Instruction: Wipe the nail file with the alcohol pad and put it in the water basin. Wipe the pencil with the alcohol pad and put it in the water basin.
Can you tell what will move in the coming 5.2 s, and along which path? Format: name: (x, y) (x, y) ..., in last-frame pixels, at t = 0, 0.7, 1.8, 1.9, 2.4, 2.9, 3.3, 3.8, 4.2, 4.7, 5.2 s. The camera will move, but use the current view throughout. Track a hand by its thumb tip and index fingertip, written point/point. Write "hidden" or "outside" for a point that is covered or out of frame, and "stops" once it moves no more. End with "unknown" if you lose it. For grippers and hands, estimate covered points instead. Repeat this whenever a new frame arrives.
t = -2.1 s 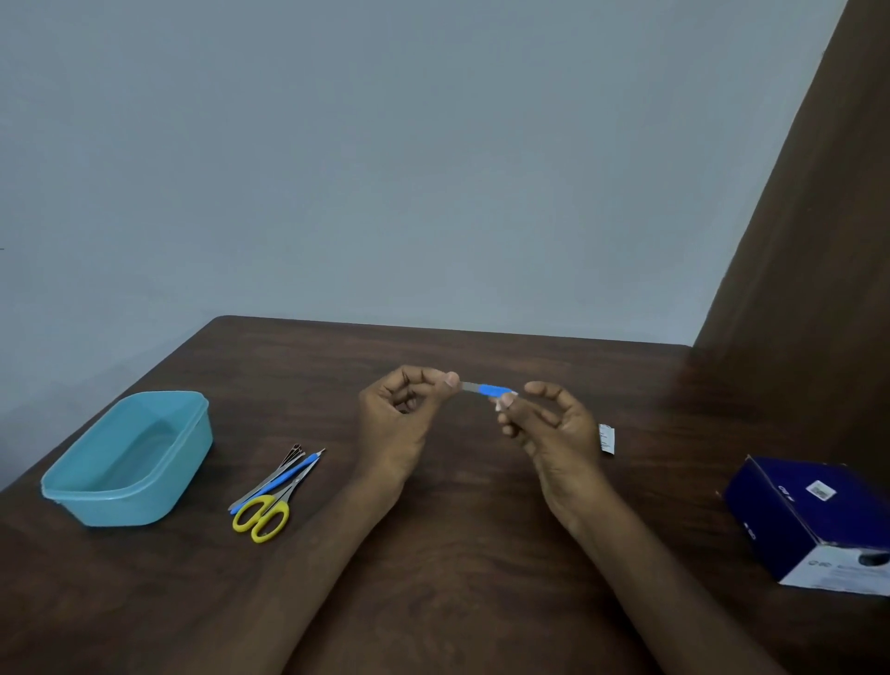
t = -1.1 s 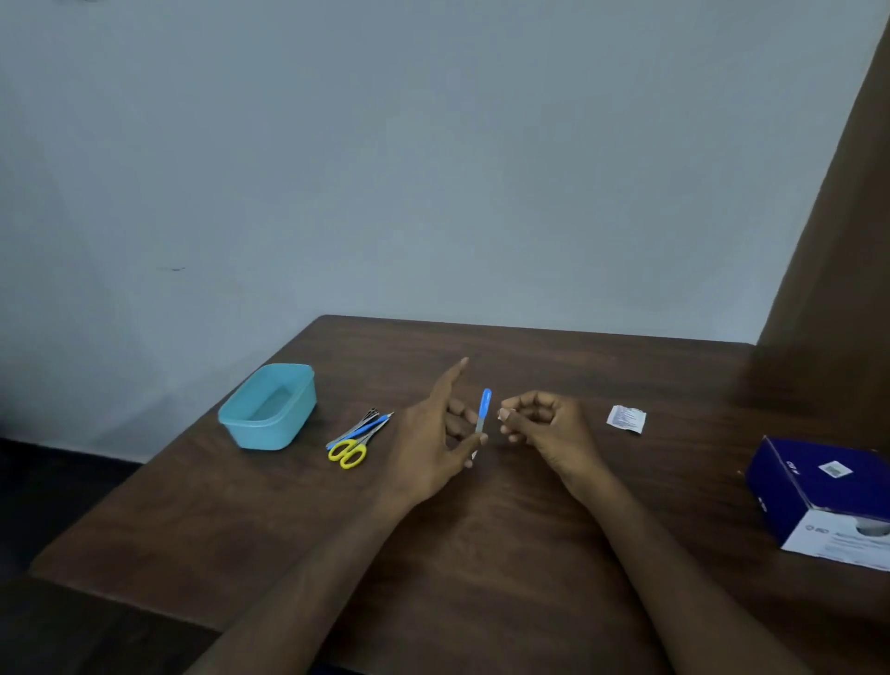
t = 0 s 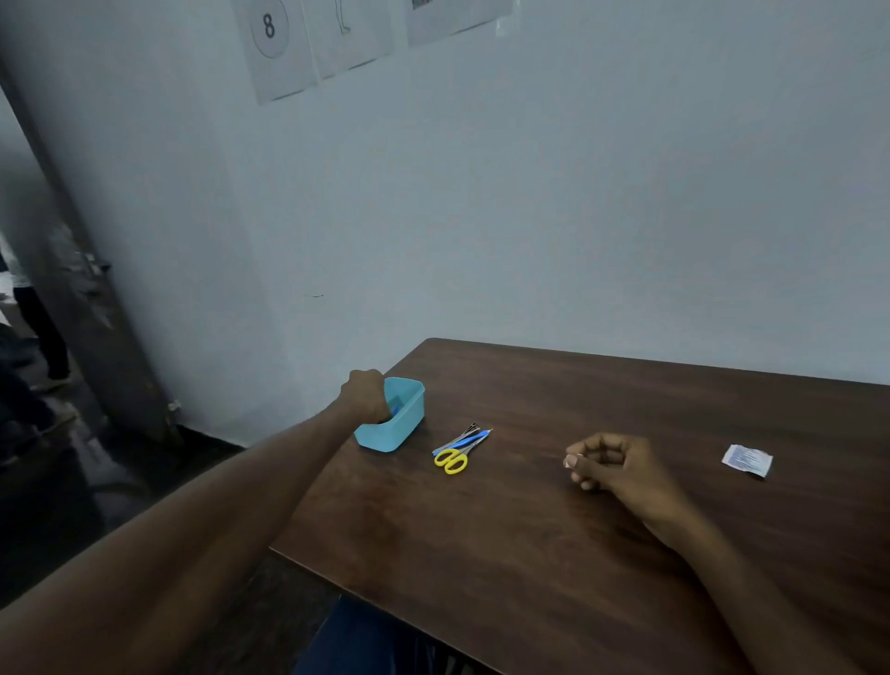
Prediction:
blue pencil: (463, 441) (463, 441) (465, 433) (463, 433) (463, 433) (567, 423) (595, 406) (600, 410) (606, 415) (600, 407) (605, 408)
small white alcohol pad: (572, 461) (571, 463) (569, 463) (569, 463) (570, 461) (595, 436) (623, 425) (626, 423) (623, 408) (611, 404) (610, 398)
left hand: (393, 410)/(375, 396) (442, 426)/(450, 436) (458, 431)/(457, 423) (459, 434)/(455, 426) (453, 427)/(442, 430) (564, 428)/(560, 428) (593, 410)/(590, 409) (595, 417)/(598, 405) stops
right hand: (568, 461)/(569, 458) (569, 462)/(569, 459) (567, 461)/(569, 460) (568, 462)/(570, 460) (569, 459)/(570, 456) (594, 438)/(596, 433) (618, 425)/(625, 417) (622, 423)/(630, 418) (622, 412)/(629, 406) (621, 410)/(624, 397) (606, 402)/(601, 399)

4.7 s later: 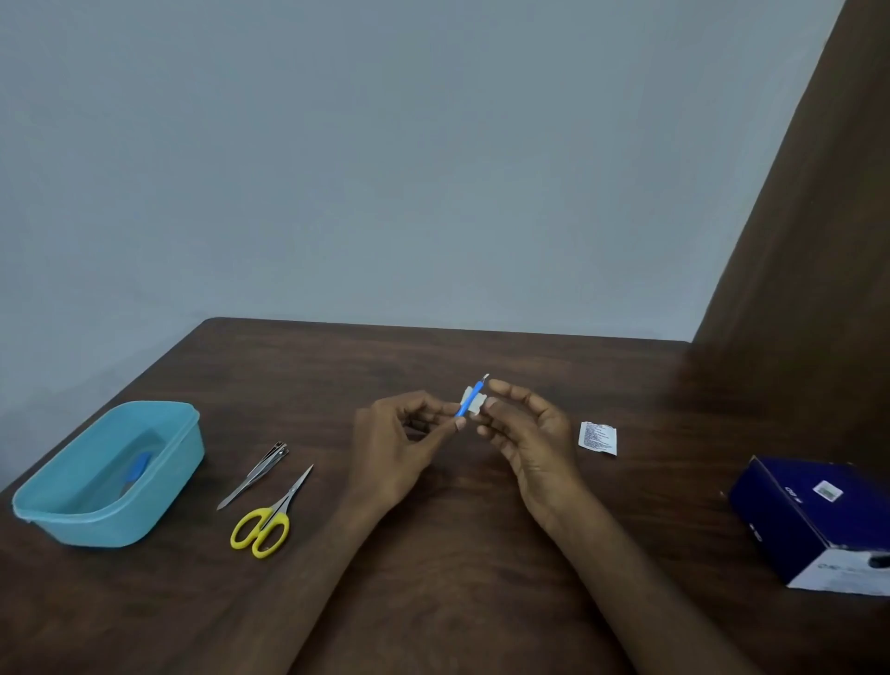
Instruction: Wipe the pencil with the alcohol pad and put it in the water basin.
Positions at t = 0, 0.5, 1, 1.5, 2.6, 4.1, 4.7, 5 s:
blue pencil: (463, 409) (470, 409) (479, 406) (481, 407) (482, 408) (478, 405) (485, 410) (493, 406)
small white alcohol pad: (474, 401) (476, 397) (502, 384) (505, 386) (498, 388) (479, 400) (501, 388) (518, 379)
left hand: (462, 421)/(460, 409) (466, 425)/(465, 413) (462, 416)/(469, 429) (462, 419)/(468, 421) (467, 424)/(472, 425) (468, 430)/(463, 426) (474, 432)/(470, 426) (471, 426)/(471, 427)
right hand: (486, 408)/(487, 390) (471, 403)/(465, 400) (496, 386)/(488, 385) (494, 386)/(493, 391) (489, 389)/(485, 402) (475, 399)/(470, 409) (492, 388)/(489, 395) (505, 379)/(505, 386)

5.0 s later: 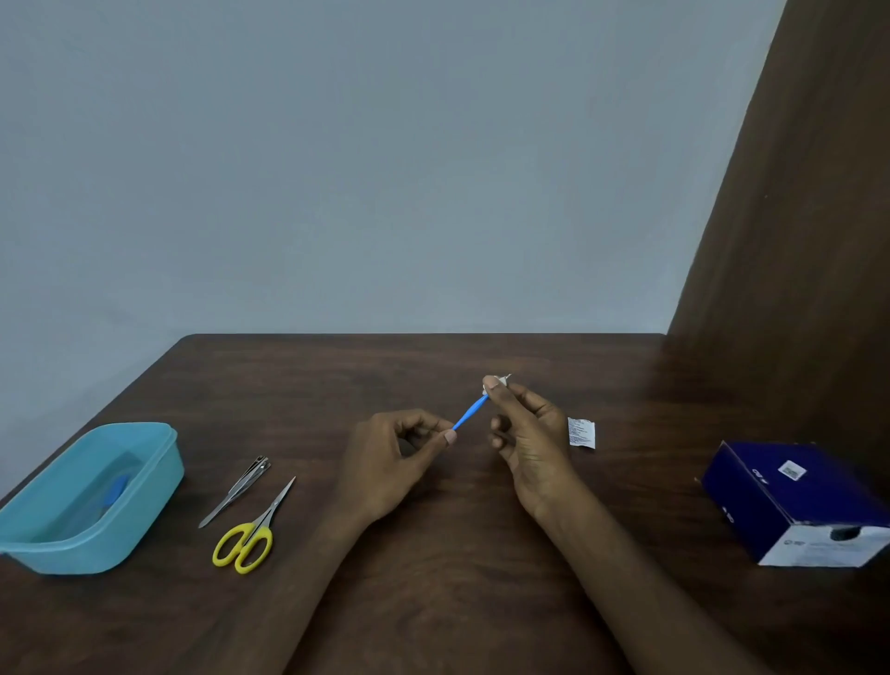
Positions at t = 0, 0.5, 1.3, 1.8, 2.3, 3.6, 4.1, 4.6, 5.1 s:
blue pencil: (471, 411) (469, 400) (465, 393) (434, 412) (422, 405) (446, 419) (467, 395) (467, 408) (470, 408)
small white alcohol pad: (495, 383) (465, 401) (461, 403) (433, 439) (434, 440) hidden (462, 401) (489, 385) (496, 384)
left hand: (451, 432)/(451, 433) (450, 439)/(442, 438) (454, 428)/(452, 428) (433, 400)/(431, 405) (414, 389)/(419, 391) (445, 416)/(448, 410) (444, 420)/(451, 421) (446, 426)/(454, 417) (444, 425)/(447, 422)
right hand: (482, 384)/(483, 390) (459, 402)/(457, 412) (454, 404)/(453, 422) (424, 442)/(430, 452) (423, 442)/(430, 442) (437, 432)/(440, 444) (457, 403)/(454, 400) (481, 385)/(479, 389) (487, 384)/(486, 387)

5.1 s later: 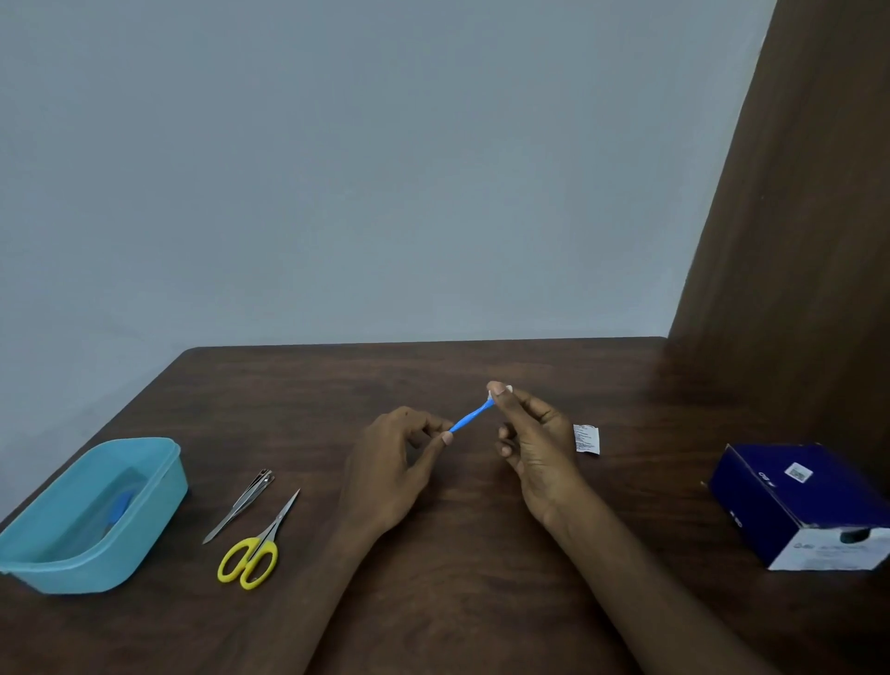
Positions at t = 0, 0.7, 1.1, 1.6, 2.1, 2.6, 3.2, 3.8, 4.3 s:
small white alcohol pad: (498, 390) (485, 391) (498, 389) (501, 389) (486, 395) (485, 398) (488, 393) (471, 406) (480, 400)
right hand: (489, 390)/(487, 393) (483, 391)/(478, 394) (489, 391)/(490, 390) (489, 389)/(491, 397) (477, 398)/(479, 406) (481, 394)/(478, 402) (484, 394)/(482, 397) (465, 408)/(464, 415) (480, 395)/(474, 406)

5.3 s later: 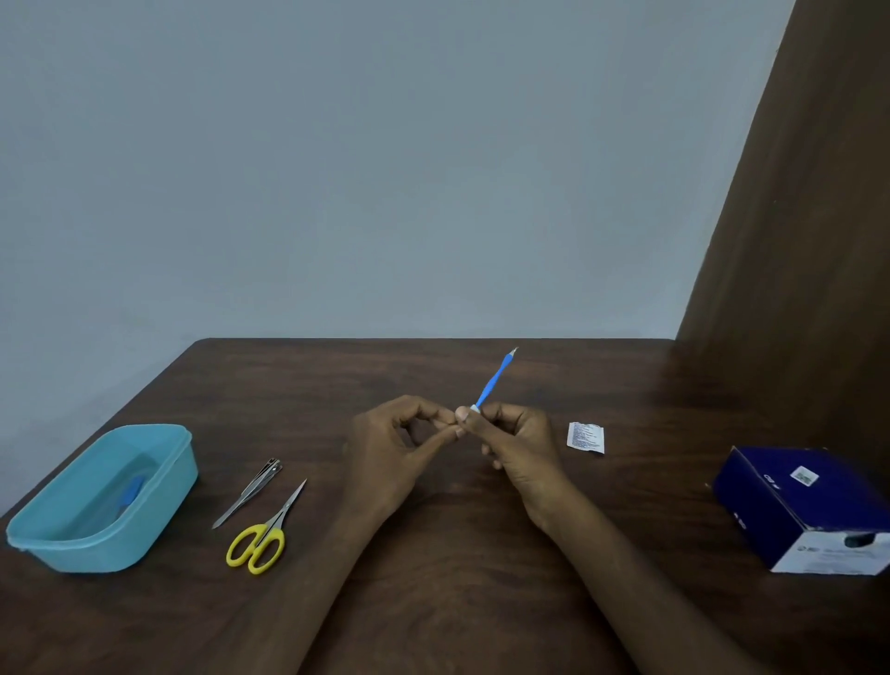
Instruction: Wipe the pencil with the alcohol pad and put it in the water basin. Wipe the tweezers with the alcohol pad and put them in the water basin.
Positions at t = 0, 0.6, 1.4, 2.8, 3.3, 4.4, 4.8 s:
blue pencil: (485, 394) (441, 411) (393, 441) hidden hidden hidden hidden
small white alcohol pad: (470, 411) (444, 442) (439, 450) (412, 485) stops
left hand: (460, 426)/(451, 421) (449, 411)/(446, 414) (388, 450)/(390, 440) (196, 438)/(185, 437) (292, 511)/(247, 514) (228, 481)/(217, 508) (220, 493)/(206, 513)
right hand: (461, 409)/(460, 429) (434, 447)/(453, 457) (435, 461)/(438, 444) (410, 493)/(403, 480) (408, 494)/(406, 490) stops

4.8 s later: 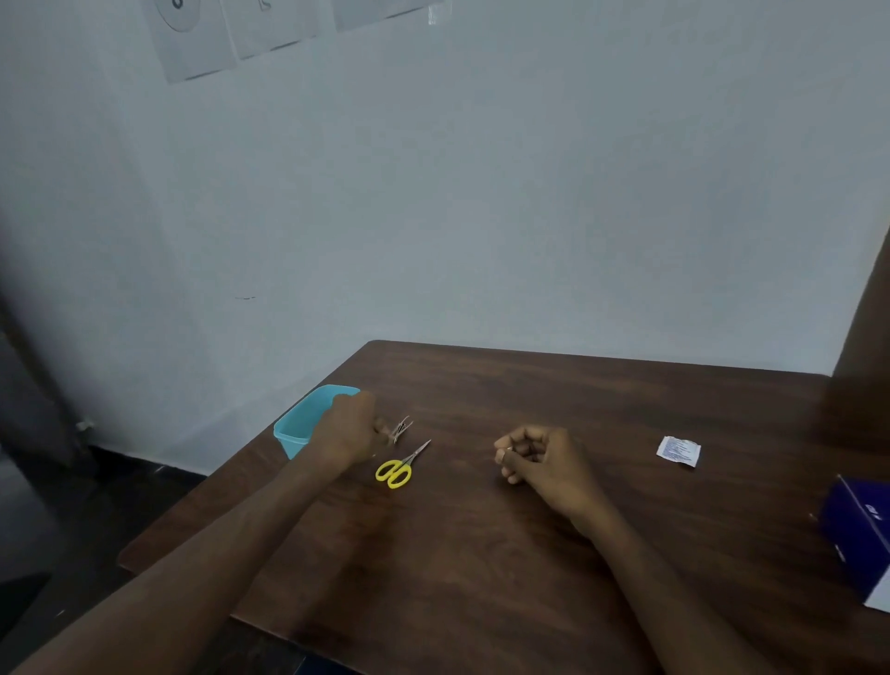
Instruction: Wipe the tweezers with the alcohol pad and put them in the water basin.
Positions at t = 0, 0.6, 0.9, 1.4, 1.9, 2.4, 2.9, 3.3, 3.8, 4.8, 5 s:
metal tweezers: (395, 436) (521, 416) (532, 403) (533, 402) (546, 400) (545, 392) (544, 395) stops
small white alcohol pad: (502, 455) (548, 426) (563, 411) (558, 412) (570, 396) (558, 397) (563, 394) (566, 397) (578, 398) (582, 401) (565, 407)
left hand: (377, 433)/(368, 442) (521, 422)/(521, 422) (533, 415)/(533, 411) (540, 419)/(534, 413) (540, 421)/(543, 423) (537, 411)/(534, 422) (538, 413)/(536, 426) (544, 424)/(542, 435) stops
right hand: (500, 454)/(500, 451) (549, 431)/(543, 423) (557, 415)/(561, 409) (557, 415)/(555, 407) (560, 401)/(570, 393) (554, 404)/(563, 389) (566, 405)/(572, 388) (569, 402)/(561, 393) (575, 402)/(586, 388) (579, 403)/(599, 390) (563, 411)/(578, 395)

